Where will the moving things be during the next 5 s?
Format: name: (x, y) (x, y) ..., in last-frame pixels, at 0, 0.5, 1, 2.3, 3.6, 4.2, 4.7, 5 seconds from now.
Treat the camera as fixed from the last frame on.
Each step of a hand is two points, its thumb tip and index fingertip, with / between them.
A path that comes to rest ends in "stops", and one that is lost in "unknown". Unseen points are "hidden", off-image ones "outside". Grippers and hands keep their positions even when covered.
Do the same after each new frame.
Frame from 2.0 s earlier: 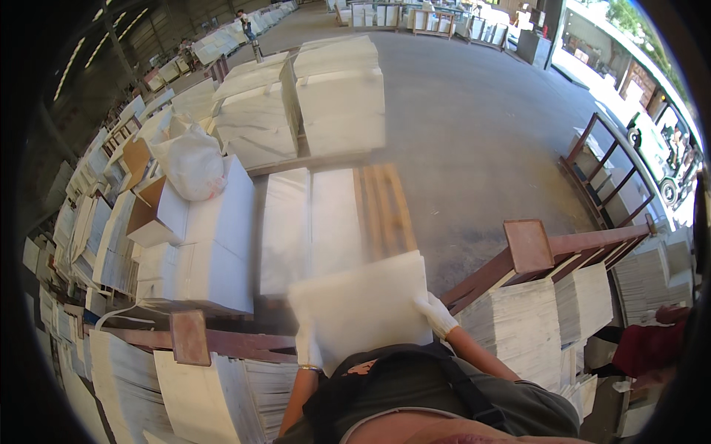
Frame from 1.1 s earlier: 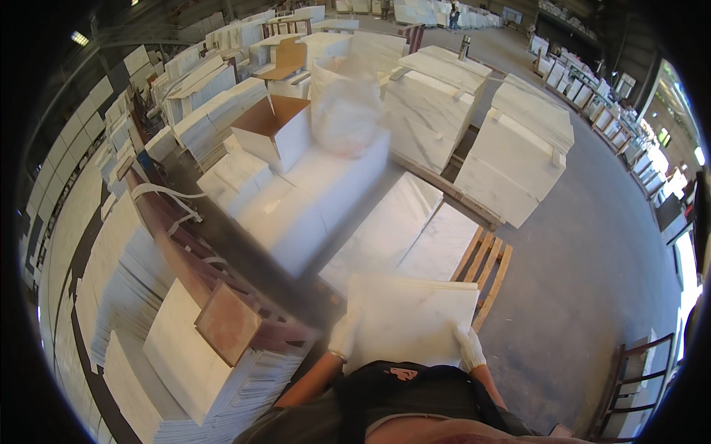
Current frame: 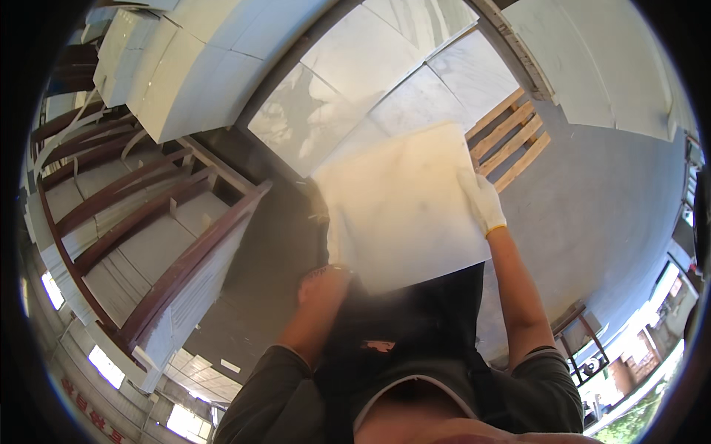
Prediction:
white marble tiles: (402, 209) (447, 133) (430, 125) (419, 127) (424, 121) stops
left hand: (332, 204)/(350, 200) (403, 139)/(418, 141) (395, 132)/(403, 137) (341, 90)/(327, 75) (358, 64)/(349, 46) (389, 35)/(377, 20) stops
right hand: (461, 175)/(462, 179) (479, 100)/(484, 105) (450, 88)/(455, 89) (444, 91)/(450, 91) (510, 108)/(509, 120) (502, 90)/(497, 98) (490, 100)/(500, 106) (486, 47)/(490, 49)

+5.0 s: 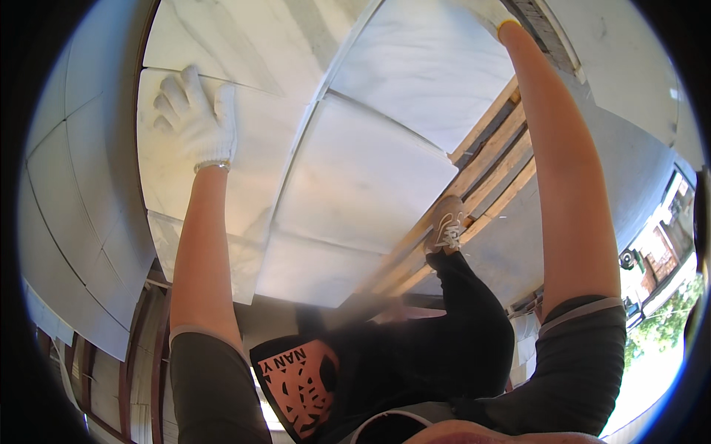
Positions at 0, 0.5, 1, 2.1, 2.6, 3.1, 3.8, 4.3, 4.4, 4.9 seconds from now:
left hand: (229, 85)/(193, 67) (234, 83)/(195, 68) (234, 83)/(196, 65) (268, 338)/(257, 324) (196, 339)/(198, 327) (270, 350)/(266, 351) (568, 317)/(551, 321) (657, 231)/(647, 233) (673, 207)/(665, 207) (638, 203)/(629, 210)
right hand: outside outside (419, 8)/outside (467, 357)/(467, 352) (424, 397)/(428, 392) (407, 394)/(410, 389) (435, 390)/(430, 382) (488, 353)/(477, 343) (491, 351)/(482, 342) (512, 322)/(507, 317)

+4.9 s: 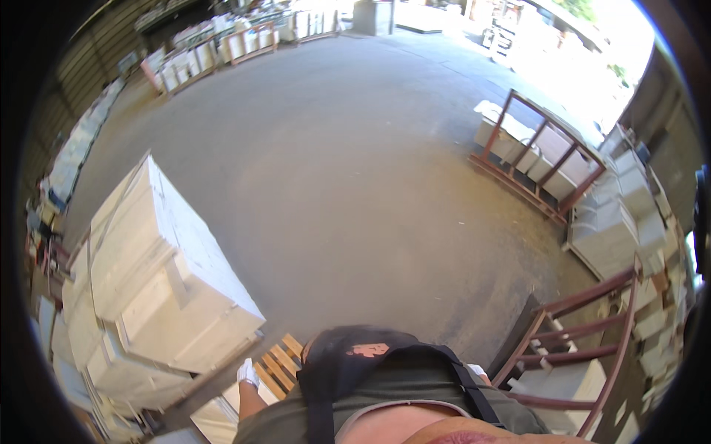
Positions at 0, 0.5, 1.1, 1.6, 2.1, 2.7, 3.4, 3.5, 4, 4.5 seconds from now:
left hand: (253, 356)/(258, 363) (267, 312)/(270, 321) (299, 177)/(298, 183) (275, 199)/(279, 202) (241, 139)/(242, 143) (226, 143)/(229, 147) (191, 109)/(192, 111) (195, 107)/(196, 109) (189, 124)/(192, 126) (175, 93)/(175, 98)
right hand: (462, 364)/(461, 363) (421, 236)/(418, 235) (433, 212)/(432, 221) (368, 109)/(370, 112) (354, 125)/(357, 128) (271, 83)/(274, 85) (287, 99)/(291, 101) (281, 99)/(284, 101) (215, 77)/(215, 78) (225, 75)/(226, 77)

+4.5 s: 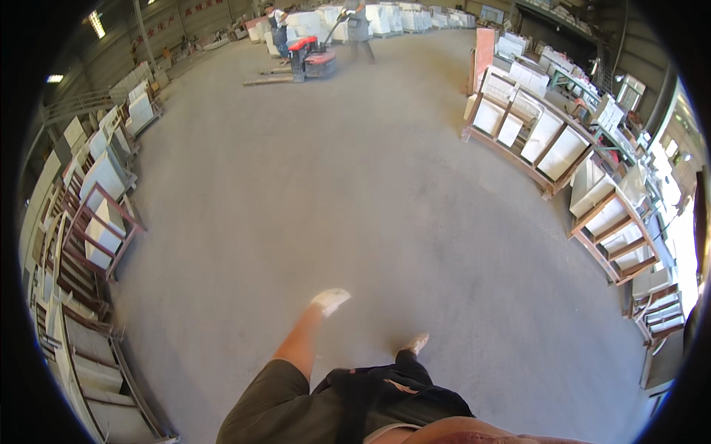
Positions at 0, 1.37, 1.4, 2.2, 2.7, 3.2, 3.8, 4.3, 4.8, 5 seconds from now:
left hand: (349, 298)/(346, 298) (389, 124)/(387, 129) (390, 127)/(387, 132) (398, 103)/(397, 107) (409, 94)/(408, 98) (411, 91)/(411, 94) (447, 74)/(446, 75) (450, 78)/(447, 80) (472, 76)/(471, 77) (475, 77)/(474, 79)
right hand: (473, 402)/(469, 406) (479, 229)/(485, 236) (479, 214)/(483, 220) (472, 150)/(472, 153) (464, 121)/(466, 125) (469, 105)/(468, 106) (469, 114)/(469, 117) (488, 93)/(489, 94) (474, 98)/(472, 101) (480, 97)/(479, 101)

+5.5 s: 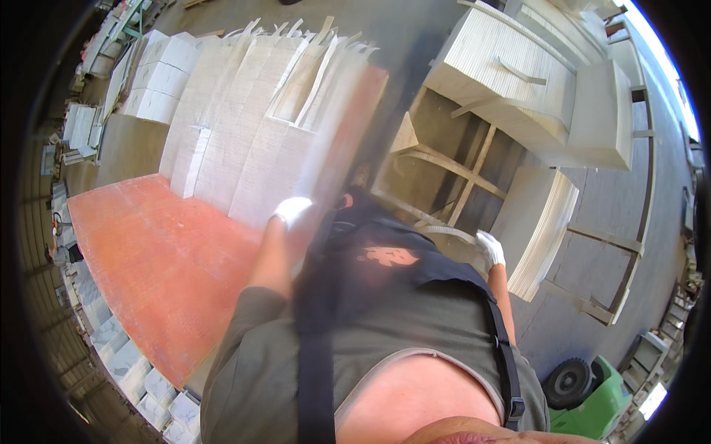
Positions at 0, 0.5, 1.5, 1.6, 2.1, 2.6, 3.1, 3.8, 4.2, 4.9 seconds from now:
left hand: (312, 208)/(313, 208) (324, 119)/(324, 121) (300, 114)/(304, 122) (302, 105)/(306, 113) (308, 34)/(301, 46) (310, 42)/(314, 50) outside outside outside outside
right hand: (478, 236)/(477, 233) (448, 214)/(449, 214) (462, 51)/(464, 53) (460, 45)/(463, 48) (456, 3)/(455, 7) outside/(422, 0) outside outside outside outside

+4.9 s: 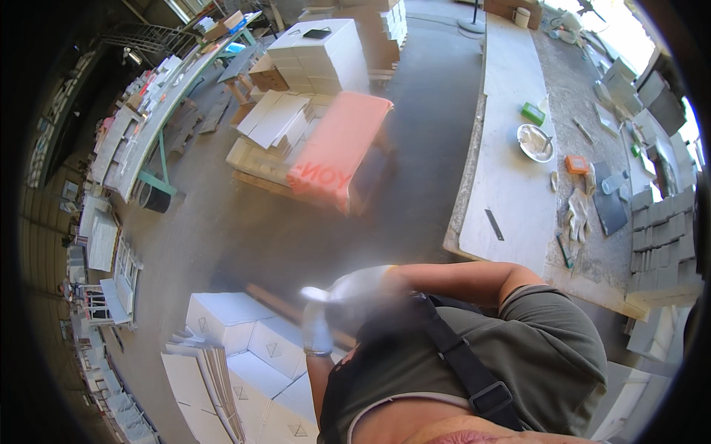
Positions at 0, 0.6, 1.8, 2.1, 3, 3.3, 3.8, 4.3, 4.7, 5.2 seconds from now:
white work glove with yellow cuff: hidden hidden (431, 52) (419, 36) (358, 54) (352, 71) (322, 71) stops
left hand: (312, 298)/(327, 297) (326, 136)/(342, 152) (418, 56)/(420, 67) (396, 36)/(400, 42) (338, 47)/(339, 53) (331, 69)/(333, 73) (305, 74)/(306, 77) stops
right hand: (341, 311)/(327, 310) (343, 141)/(337, 157) (416, 39)/(408, 46) (413, 30)/(404, 31) (390, 22)/(386, 26) (347, 29)/(346, 28) (320, 50)/(323, 38) (325, 51)/(324, 37) stops

